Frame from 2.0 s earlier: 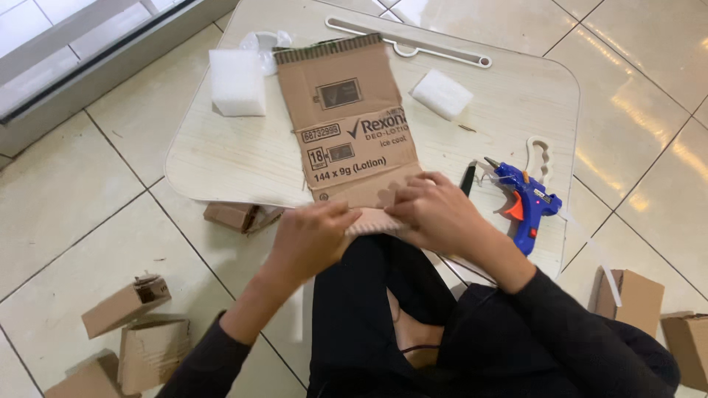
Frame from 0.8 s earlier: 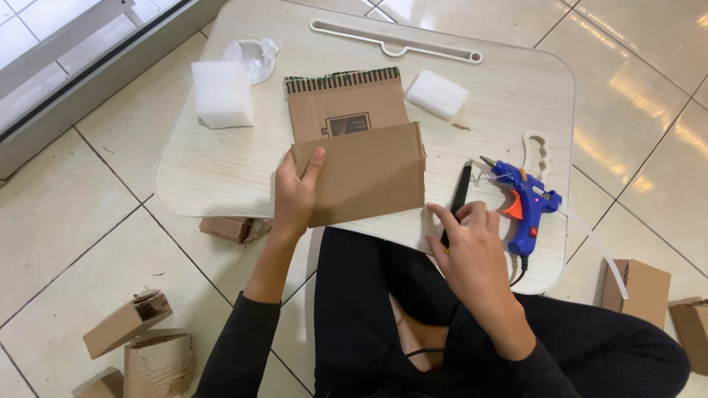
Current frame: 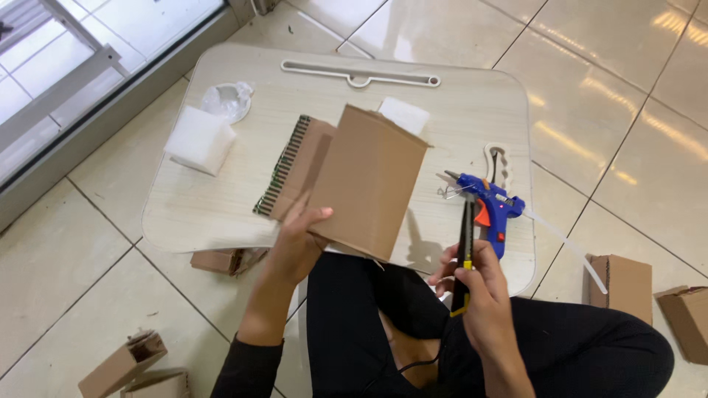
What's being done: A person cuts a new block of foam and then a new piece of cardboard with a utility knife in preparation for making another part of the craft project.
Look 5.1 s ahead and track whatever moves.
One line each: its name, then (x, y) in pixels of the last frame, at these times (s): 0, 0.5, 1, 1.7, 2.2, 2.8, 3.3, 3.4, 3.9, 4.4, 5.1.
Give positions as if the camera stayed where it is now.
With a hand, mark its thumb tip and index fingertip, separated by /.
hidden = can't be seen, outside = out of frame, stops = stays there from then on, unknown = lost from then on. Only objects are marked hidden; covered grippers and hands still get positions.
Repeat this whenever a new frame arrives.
folded brown printed cardboard sheet: (352, 182) (393, 176) (382, 159) (376, 146) (395, 131) (395, 120) (398, 119) (398, 119) (399, 118) (402, 121) (367, 109)
black and yellow utility knife: (465, 260) (470, 245) (454, 254) (437, 235) (461, 215) (447, 185) (437, 188) (436, 193) (424, 213) (415, 224) (425, 252)
left hand: (328, 217)/(322, 191) (360, 253)/(363, 206) (382, 198)/(383, 183) (398, 197)/(381, 179) (411, 158)/(415, 144) (412, 148)/(412, 142) (416, 143)/(415, 141) (418, 141)/(416, 139) (416, 143)/(413, 138) (414, 133)/(409, 131) (356, 75)/(347, 77)
right hand: (459, 277)/(454, 261) (411, 252)/(437, 246) (411, 269)/(423, 249) (426, 252)/(419, 227) (444, 251)/(445, 211) (434, 223)/(443, 181) (431, 231)/(440, 187) (429, 234)/(438, 191) (420, 252)/(431, 211) (413, 257)/(421, 220) (425, 275)/(423, 242)

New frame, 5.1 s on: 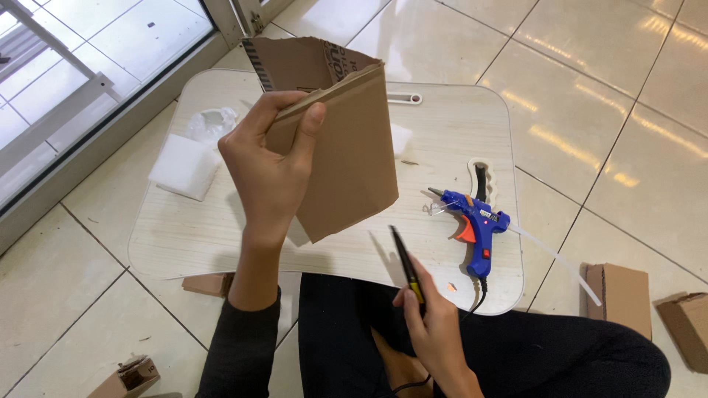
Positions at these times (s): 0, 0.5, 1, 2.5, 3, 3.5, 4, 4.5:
folded brown printed cardboard sheet: (334, 142) (308, 187) (358, 219) (345, 243) (348, 259) (317, 254) (307, 231) (306, 219)
black and yellow utility knife: (409, 273) (386, 233) hidden hidden hidden hidden hidden (385, 198)
left hand: (320, 110)/(313, 112) (304, 160)/(261, 122) (370, 246)/(361, 222) (367, 298)/(362, 252) (381, 297)/(382, 248) (348, 286)/(338, 276) (292, 292)/(286, 255) (283, 270)/(276, 242)
right hand: (410, 296)/(407, 262) (398, 253)/(399, 212) (437, 200)/(380, 216) (438, 218)/(385, 228) (438, 211)/(390, 228) (387, 241)/(403, 199) (383, 232)/(382, 215) (384, 248)/(395, 230)

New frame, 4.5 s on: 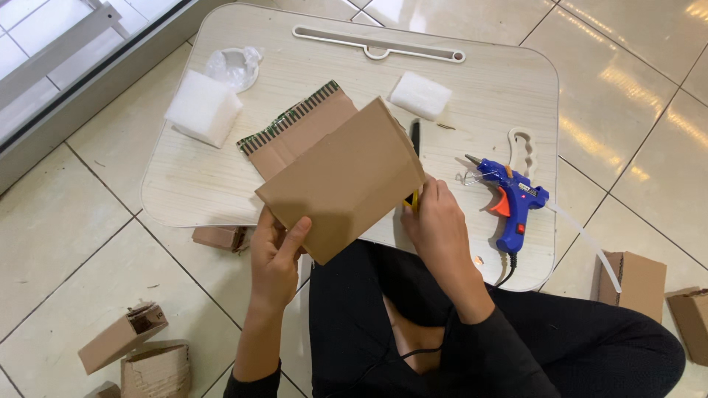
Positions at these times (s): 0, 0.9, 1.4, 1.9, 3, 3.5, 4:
folded brown printed cardboard sheet: (332, 175) (333, 159) (338, 157) (332, 159) (326, 159) stops
black and yellow utility knife: (415, 160) (449, 205) (433, 215) (414, 195) (401, 182) (395, 193) (387, 207)
left hand: (305, 226)/(297, 197) (321, 218)/(308, 186) (346, 206)/(348, 182) (331, 203)/(328, 181) (331, 208)/(332, 189) (333, 203)/(333, 190) (335, 203)/(336, 187)
right hand: (408, 213)/(422, 195) (448, 230)/(426, 227) (434, 238)/(429, 214) (416, 220)/(421, 180) (401, 210)/(404, 172) (394, 222)/(399, 178) (385, 240)/(391, 193)

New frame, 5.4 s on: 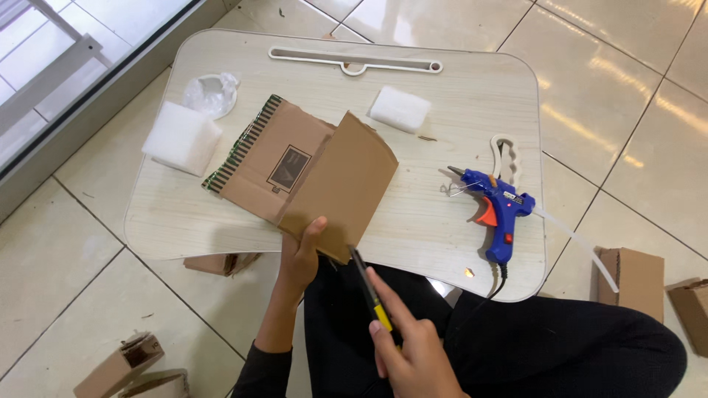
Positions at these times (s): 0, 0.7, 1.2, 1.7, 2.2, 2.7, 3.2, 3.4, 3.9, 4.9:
folded brown printed cardboard sheet: (313, 179) (313, 180) (312, 179) (304, 191) (356, 234) (355, 267) (372, 320) (378, 319) (379, 306) (364, 308)
black and yellow utility knife: (372, 296) (427, 237) (421, 214) (421, 222) (428, 225) (438, 230) (453, 238) stops
left hand: (320, 223)/(316, 199) (322, 224)/(319, 197) (316, 219)/(308, 196) (266, 212)/(271, 204) (301, 295)/(313, 257) (382, 330)/(387, 265) (381, 343)/(406, 294) (379, 329)/(407, 286) (384, 283)/(345, 175) (371, 188)/(380, 234)
right hand: (376, 328)/(370, 272) (415, 264)/(427, 221) (400, 261)/(411, 229) (398, 265)/(408, 235) (415, 256)/(440, 214) (409, 285)/(418, 265) (415, 338)/(424, 320) (422, 325)/(425, 304) (417, 281)/(427, 264) (421, 202)/(400, 239)

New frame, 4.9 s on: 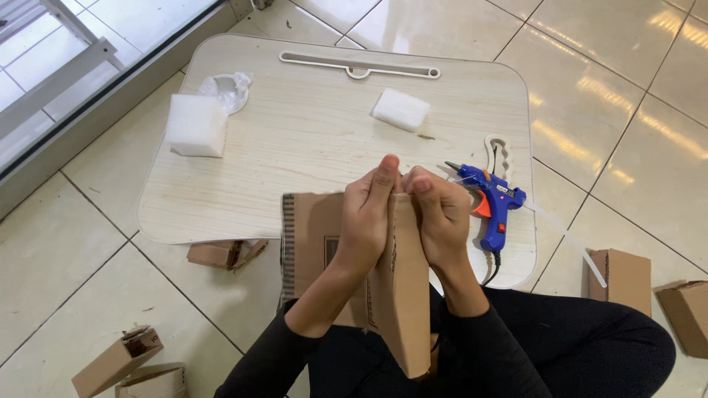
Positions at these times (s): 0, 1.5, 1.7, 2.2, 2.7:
folded brown printed cardboard sheet: (371, 276) (352, 218) (354, 217) (361, 219) (333, 201)
left hand: (379, 165)/(386, 210) (392, 226)/(394, 229) (401, 220)/(388, 231) (397, 224)/(395, 249) (399, 245)/(378, 214)
right hand: (424, 178)/(404, 216) (438, 206)/(430, 174) (448, 210)/(439, 176) (426, 220)/(410, 197) (429, 227)/(403, 211)

